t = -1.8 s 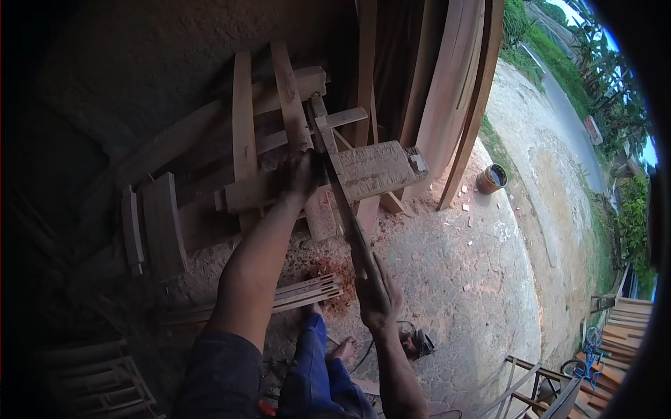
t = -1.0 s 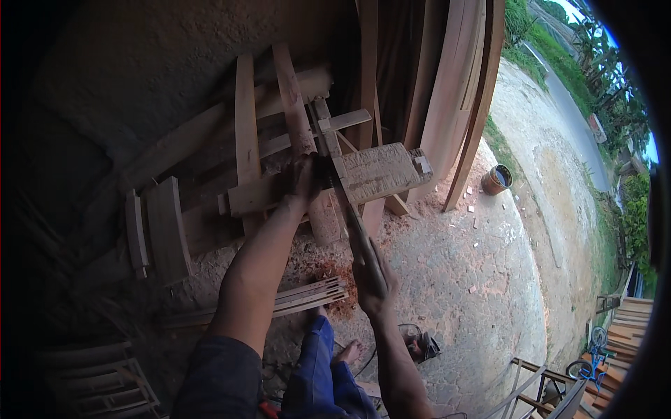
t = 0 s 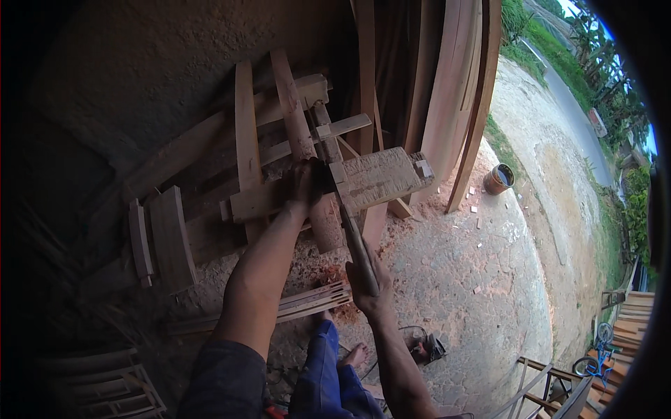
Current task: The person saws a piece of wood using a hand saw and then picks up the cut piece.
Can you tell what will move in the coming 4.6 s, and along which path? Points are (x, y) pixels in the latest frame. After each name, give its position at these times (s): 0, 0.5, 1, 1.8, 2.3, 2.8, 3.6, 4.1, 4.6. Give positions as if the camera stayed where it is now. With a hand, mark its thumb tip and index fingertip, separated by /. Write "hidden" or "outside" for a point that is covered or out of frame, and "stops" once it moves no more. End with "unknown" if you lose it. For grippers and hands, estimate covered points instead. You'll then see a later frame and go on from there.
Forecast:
hand saw: (348, 220) (351, 233) (356, 251) (385, 256) (355, 270) (356, 270) (351, 257) (346, 246) (346, 209)
short wooden piece with tenon: (276, 196) (276, 196) (275, 194) (281, 197) (270, 195) (272, 191) (269, 192) (269, 189) (283, 180)
left hand: (321, 171)/(318, 168) (321, 173)/(316, 172) (315, 169)/(315, 166) (333, 207)/(318, 169) (312, 198)/(311, 179) (318, 193)/(315, 173) (317, 191)/(314, 172) (311, 191)/(310, 176) (327, 189)/(324, 179)
right hand: (353, 271)/(368, 245) (356, 286)/(370, 261) (362, 305)/(379, 283) (392, 327)/(411, 305) (362, 343)/(383, 312) (360, 350)/(382, 315) (358, 324)/(375, 292) (350, 313)/(366, 281) (347, 276)/(370, 251)

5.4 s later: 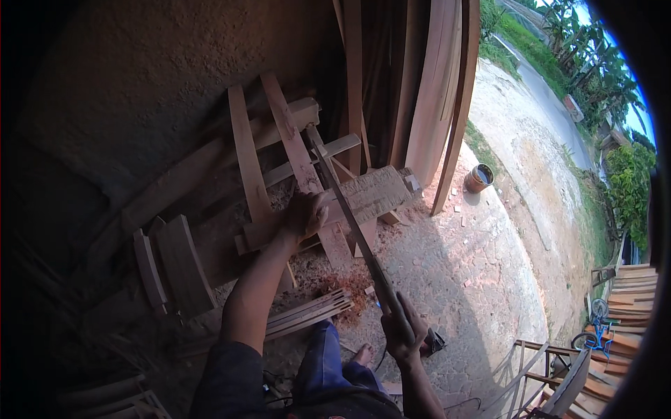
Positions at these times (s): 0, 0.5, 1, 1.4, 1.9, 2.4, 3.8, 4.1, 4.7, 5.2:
hand saw: (364, 249) (373, 275) (372, 275) (370, 275) (367, 260) (364, 254) (363, 268) (367, 257) (358, 255) (358, 265)
left hand: (323, 208)/(322, 193) (323, 193)/(318, 195) (326, 191)/(321, 194) (324, 190)/(318, 193) (323, 191)/(319, 193) (322, 191)/(316, 194) (322, 190)/(317, 191) (325, 190)/(319, 192) (323, 193)/(317, 195) (321, 194)/(317, 193)
right hand: (384, 317)/(398, 296) (389, 332)/(401, 313) (388, 335)/(401, 313) (386, 336)/(400, 314) (383, 321)/(396, 297) (377, 308)/(389, 285) (380, 320)/(392, 299) (379, 307)/(389, 285) (370, 305)/(381, 283) (373, 316)/(384, 294)

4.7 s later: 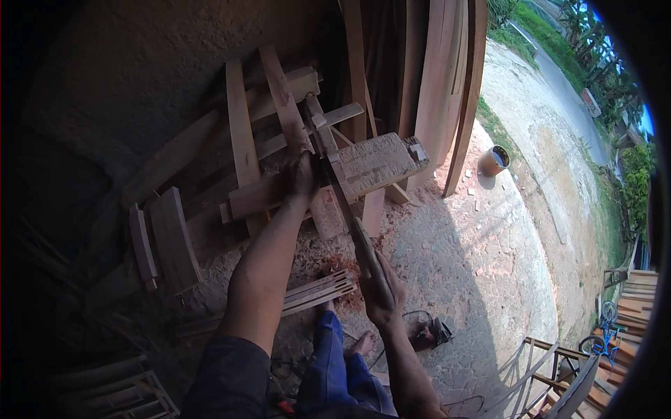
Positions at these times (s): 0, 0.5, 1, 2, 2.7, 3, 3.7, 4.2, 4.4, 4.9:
hand saw: (353, 225) (354, 237) (364, 227) (355, 250) (361, 224) (410, 209) (420, 218) (397, 193) (377, 183) (366, 183)
short wooden piece with tenon: (274, 193) (270, 191) (275, 190) (266, 191) (276, 192) (282, 188) (268, 188) (208, 211) (158, 223) (142, 237)
left hand: (321, 158)/(315, 160) (319, 160)/(315, 159) (320, 157)/(314, 159) (311, 163)/(304, 158) (318, 163)/(311, 159) (329, 158)/(327, 153) (337, 161)/(324, 135) (228, 233)/(211, 209) (175, 237)/(156, 226) (182, 231)/(161, 222)
right hand: (364, 285)/(379, 259) (368, 299)/(382, 274) (376, 292)/(395, 268) (371, 311)/(384, 284) (372, 295)/(390, 266) (404, 305)/(433, 284) (431, 301)/(452, 276) (427, 278)/(444, 248) (418, 270)/(434, 235) (403, 271)/(418, 234)

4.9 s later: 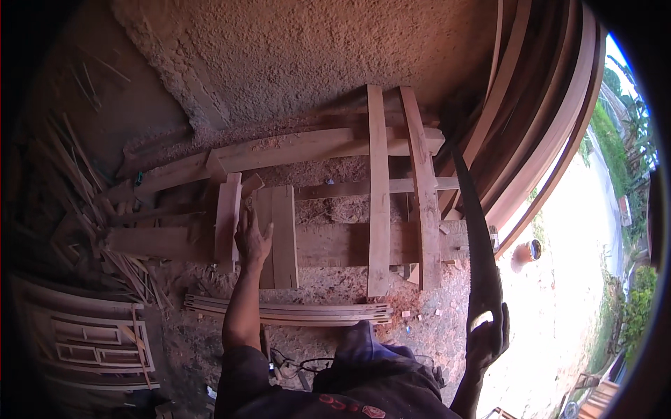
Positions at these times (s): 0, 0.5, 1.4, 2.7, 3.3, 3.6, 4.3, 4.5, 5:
hand saw: (482, 267) (472, 280) (482, 299) (457, 296) (461, 296) (459, 301) (461, 273) (460, 302) (454, 313)
short plain wooden piece: (283, 237) (280, 226) (418, 228) (396, 227) (398, 227) (400, 228) stops
left hand: (269, 228)/(247, 210) (304, 251)/(275, 229) (393, 240)/(404, 212) (427, 207)/(422, 207) (426, 208)/(420, 204) (430, 210)/(424, 206) stops
right hand: (492, 326)/(498, 306) (474, 332)/(488, 318) (471, 349)/(485, 336) (450, 343)/(468, 328) (452, 342)/(471, 325) (455, 349)/(469, 332) (455, 315)/(469, 297) (458, 353)/(470, 339) (450, 361)/(463, 345)

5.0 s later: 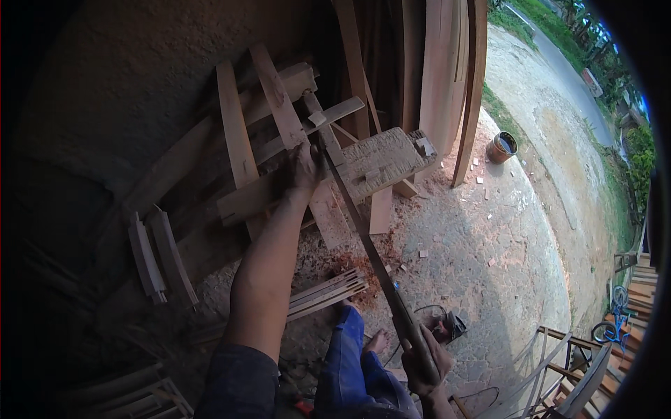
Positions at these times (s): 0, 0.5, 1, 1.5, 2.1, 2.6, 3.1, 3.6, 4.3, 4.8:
hand saw: (380, 270) (375, 263) (373, 255) (359, 216) (341, 191) (353, 212) (365, 246) (376, 268) (350, 210) (382, 274)
right hand: (398, 340)/(411, 313) (396, 327)/(408, 301) (388, 310)/(400, 284) (383, 291)/(395, 262) (366, 258)/(377, 228) (374, 276)/(382, 248) (380, 302)/(394, 274) (393, 326)/(404, 305) (367, 276)/(379, 248) (395, 338)/(408, 317)

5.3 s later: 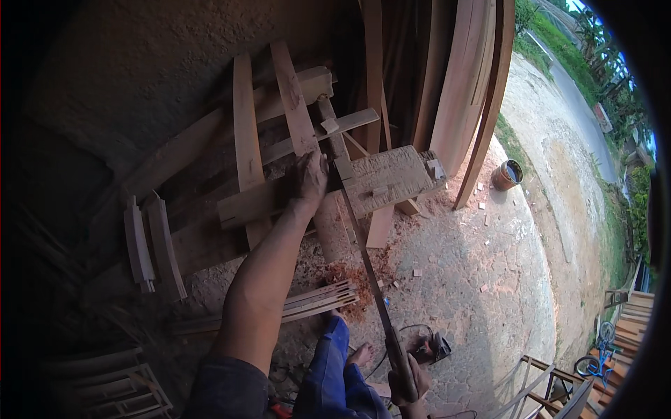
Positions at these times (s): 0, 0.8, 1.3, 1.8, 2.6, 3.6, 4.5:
hand saw: (376, 293) (362, 251) (392, 228) (385, 255) (367, 273) (364, 271) (362, 250)
left hand: (323, 160)/(320, 161) (312, 164)/(313, 160) (328, 162)/(320, 159) (325, 199)/(322, 162) (322, 193)/(320, 171) (322, 190)/(320, 177) (325, 190)/(328, 179)
right hand: (387, 359)/(400, 341) (371, 311)/(384, 288) (390, 298)/(412, 275) (387, 342)/(410, 310) (370, 358)/(395, 323) (376, 339)/(394, 304) (372, 314)/(389, 276)

